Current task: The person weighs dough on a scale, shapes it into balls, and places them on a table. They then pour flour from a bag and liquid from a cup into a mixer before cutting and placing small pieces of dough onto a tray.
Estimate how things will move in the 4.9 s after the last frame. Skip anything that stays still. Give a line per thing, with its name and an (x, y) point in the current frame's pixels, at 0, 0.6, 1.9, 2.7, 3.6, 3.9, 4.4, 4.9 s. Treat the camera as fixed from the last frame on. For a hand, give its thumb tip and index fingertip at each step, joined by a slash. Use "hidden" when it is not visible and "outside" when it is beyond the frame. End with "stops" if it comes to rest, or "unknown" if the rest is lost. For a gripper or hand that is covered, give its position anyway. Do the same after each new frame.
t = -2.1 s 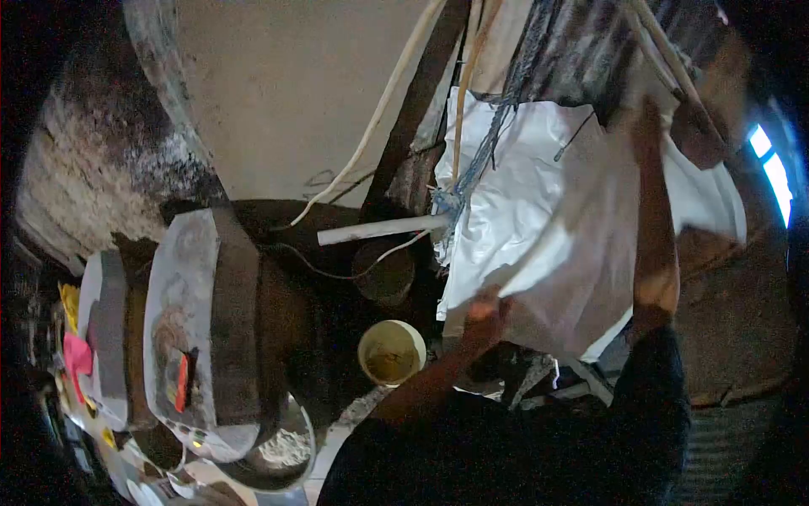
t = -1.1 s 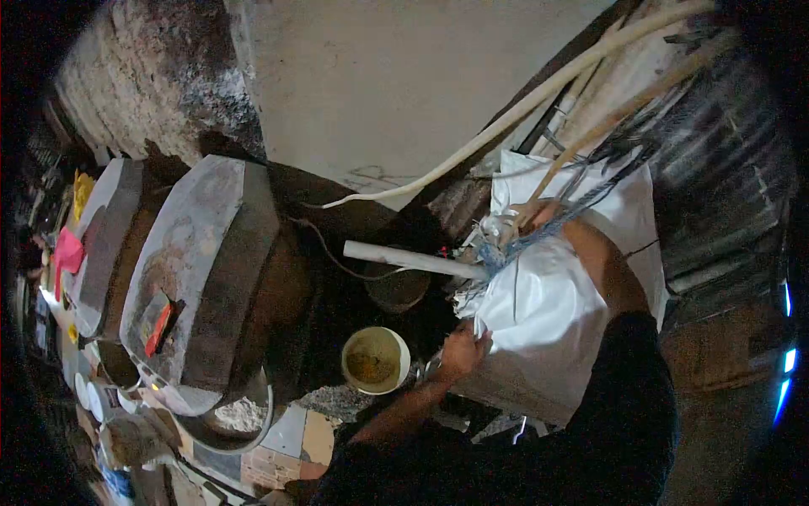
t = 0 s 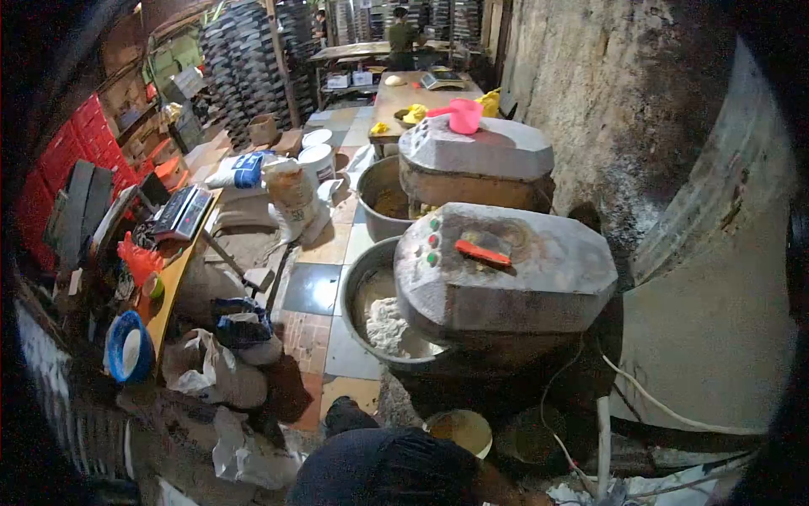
small green plastic bowl: (153, 288) (153, 288) (230, 241) (362, 275) (353, 271) (324, 235) (316, 227) (310, 219)
left hand: (529, 480)/(537, 470) (327, 338)/(330, 336) (223, 249)/(232, 248) (260, 298)/(266, 290) (295, 262)/(301, 256) (318, 231)/(332, 230) (319, 222)/(326, 217) (313, 217)/(322, 215)
right hand: (529, 428)/(539, 422) (455, 431)/(461, 429) (240, 255)/(254, 251) (356, 295)/(362, 274) (354, 281)/(375, 278) (334, 257)/(350, 249) (304, 265)/(324, 253) (290, 240)/(314, 245)

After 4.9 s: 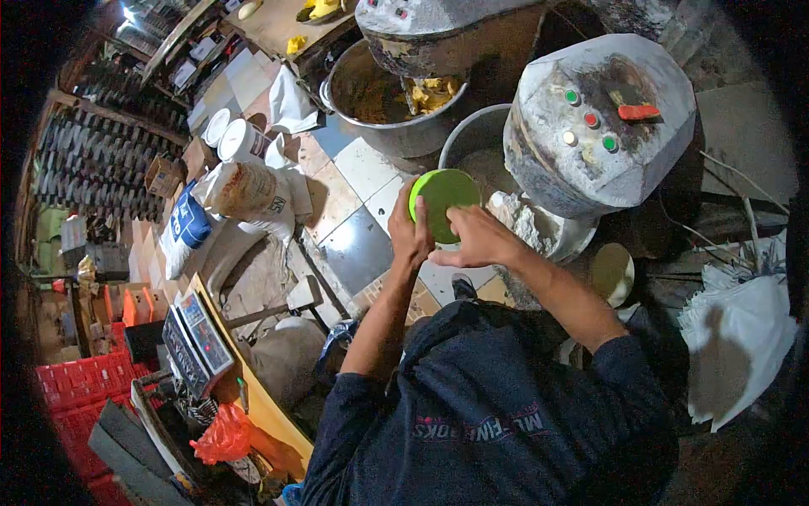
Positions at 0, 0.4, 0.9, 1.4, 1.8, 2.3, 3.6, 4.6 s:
small green plastic bowl: (445, 205) (456, 199) (498, 221) (308, 297) (260, 433) (250, 430) hidden hidden
left hand: (421, 195)/(417, 179) (432, 189)/(432, 172) (439, 214)/(421, 195) (310, 309)/(299, 296) (276, 430)/(276, 435) (248, 404)/(249, 410) (177, 102)/(189, 97) (167, 41)/(164, 44)
right hand: (436, 259)/(456, 230) (467, 249)/(478, 230) (503, 239)/(506, 210) (329, 291)/(321, 257) (260, 271)/(248, 267) (360, 163)/(364, 158) (244, 24)/(252, 23) (168, 37)/(165, 48)

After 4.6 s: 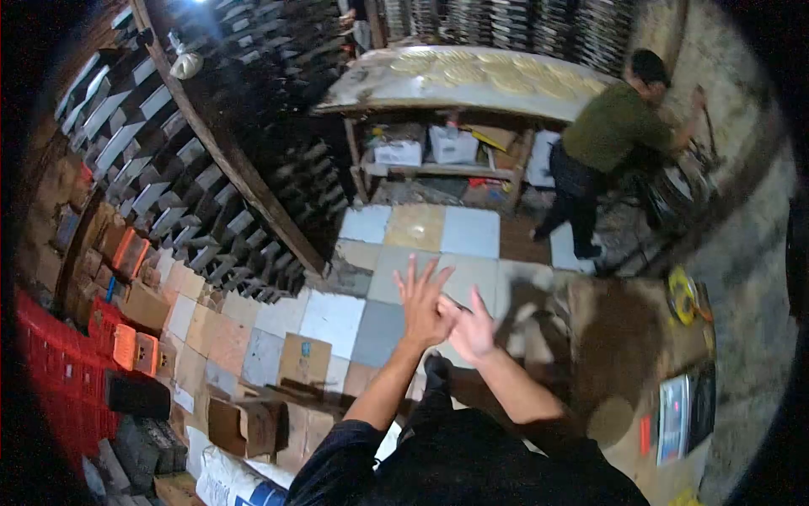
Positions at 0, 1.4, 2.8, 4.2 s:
metal baking tray with round marks: hidden hidden (325, 96) (346, 87)
left hand: (460, 306)/(441, 266) (285, 156)/(292, 160) (306, 108)/(312, 111) (405, 81)/(405, 83)
right hand: (477, 287)/(427, 289) (358, 81)/(360, 81) (390, 68)/(390, 69) (459, 84)/(462, 83)

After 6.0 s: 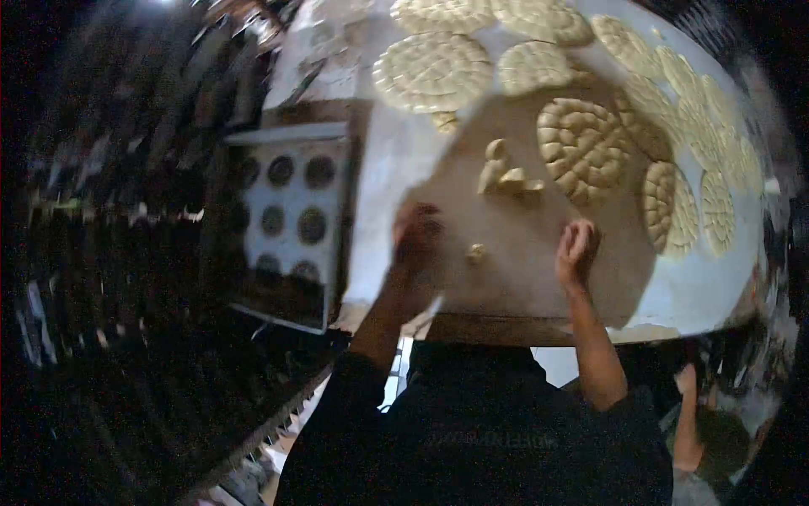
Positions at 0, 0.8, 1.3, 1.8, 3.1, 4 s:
small dough ball: (580, 235) (314, 268) stops
small dough ball: hidden hidden (512, 154) (384, 251) (422, 216) hidden
small dough ball: hidden hidden hidden (515, 252) (597, 238) (288, 274)
left hand: (427, 220)/(428, 216) (309, 297)/(276, 262) (512, 159)/(493, 149) (377, 241)/(368, 228) (436, 230)/(436, 227) (322, 298)/(314, 275)
right hand: (570, 232)/(573, 230) (340, 284)/(334, 271) (551, 239)/(555, 236) (503, 252)/(507, 245) (579, 245)/(586, 243) (516, 274)/(516, 267)

